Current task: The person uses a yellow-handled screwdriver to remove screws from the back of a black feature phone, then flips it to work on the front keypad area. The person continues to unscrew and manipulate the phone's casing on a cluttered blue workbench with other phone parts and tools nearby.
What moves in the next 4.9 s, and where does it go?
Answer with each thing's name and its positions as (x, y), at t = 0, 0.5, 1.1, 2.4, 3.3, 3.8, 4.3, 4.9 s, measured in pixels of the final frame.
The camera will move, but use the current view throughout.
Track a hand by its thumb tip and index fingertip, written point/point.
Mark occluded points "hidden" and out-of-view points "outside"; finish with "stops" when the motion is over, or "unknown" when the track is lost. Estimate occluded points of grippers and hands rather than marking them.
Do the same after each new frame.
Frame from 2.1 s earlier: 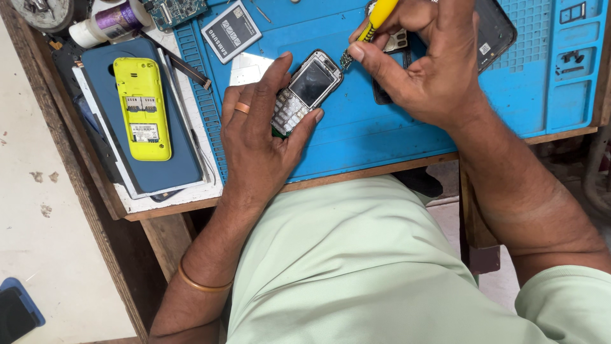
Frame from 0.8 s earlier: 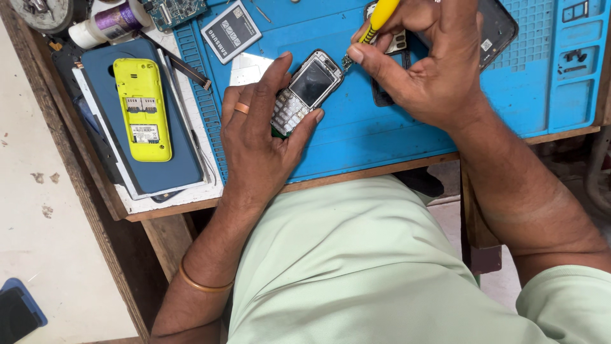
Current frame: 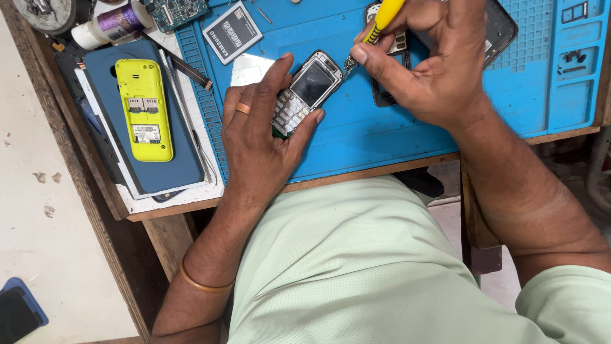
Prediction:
yellow and black screwdriver: (389, 11) (385, 13) (381, 15) (409, 12) (360, 54) (354, 54) (345, 67) (389, 21)
left hand: (323, 115)/(289, 61) (322, 116)/(288, 61) (322, 116)/(287, 61) (346, 115)/(341, 102) (316, 131)/(273, 77) (326, 148)/(278, 77) (318, 141)/(280, 78) (312, 135)/(284, 94)
right hand: (369, 43)/outside (365, 41)/outside (367, 43)/outside (382, 39)/outside (342, 78)/(384, 12) (343, 81)/(377, 18) (336, 90)/(363, 32) (368, 58)/outside

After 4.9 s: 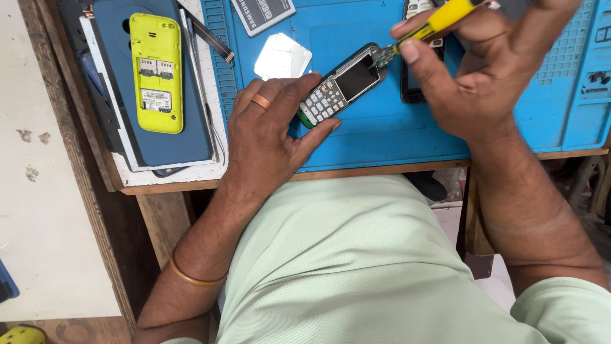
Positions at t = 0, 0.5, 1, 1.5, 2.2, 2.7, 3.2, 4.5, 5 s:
yellow and black screwdriver: (449, 14) (464, 5) (425, 26) (374, 30) (392, 16) (390, 20) (405, 18) (418, 41) (413, 41)
feature phone with white keypad: (342, 85) (341, 88) (337, 87) (328, 90) (328, 89) (328, 87) (332, 81) (351, 50) (350, 50)
left hand: (338, 126)/(317, 79) (337, 123)/(314, 82) (334, 130)/(304, 70) (327, 130)/(303, 64) (330, 130)/(294, 57) (332, 130)/(300, 60) (324, 142)/(301, 64) (353, 112)/(326, 60) (354, 112)/(327, 60)
right hand: (411, 52)/outside (432, 28)/outside (393, 53)/outside (353, 53)/outside (371, 46)/outside (370, 48)/outside (376, 49)/(395, 14) (394, 65)/(459, 3) (393, 62)/outside

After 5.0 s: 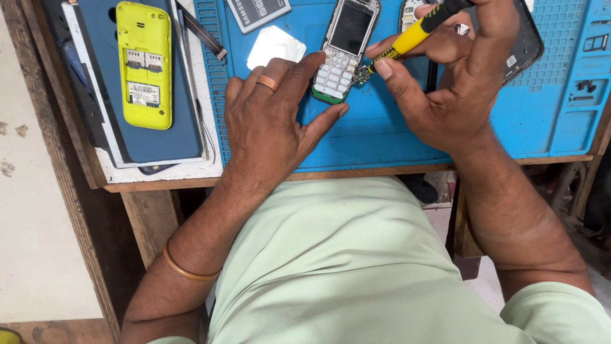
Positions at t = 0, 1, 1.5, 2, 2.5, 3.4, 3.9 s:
yellow and black screwdriver: (410, 38) (390, 52) (394, 49) (392, 48) (393, 53) (394, 39) (393, 49)
right hand: (388, 60)/outside (359, 79)/(418, 21) (366, 79)/(429, 15) (367, 76)/(425, 8) (359, 73)/(425, 9) (360, 73)/outside (359, 76)/(434, 2)

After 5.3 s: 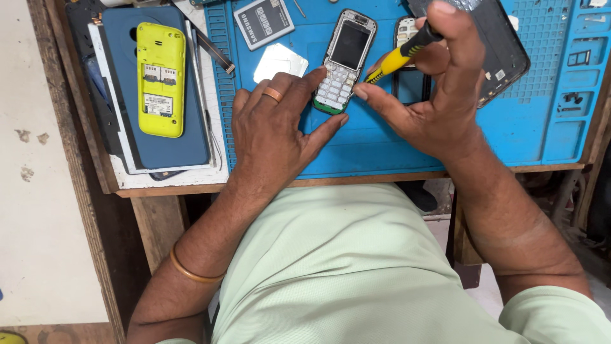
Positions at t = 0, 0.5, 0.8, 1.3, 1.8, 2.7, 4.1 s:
yellow and black screwdriver: (395, 60) (397, 56) (394, 48) (392, 66) (390, 61) (400, 56) (470, 37)
left hand: (346, 120)/(322, 72) (346, 121)/(322, 73) (344, 120)/(320, 71) (344, 120)/(322, 72) (348, 118)/(326, 70) (348, 120)/(326, 72) (351, 124)/(341, 86)
right hand: (367, 87)/(433, 21) (362, 85)/(440, 12) (367, 82)/outside (358, 90)/(417, 35) (362, 89)/(417, 16) (379, 87)/(441, 1) (427, 55)/outside

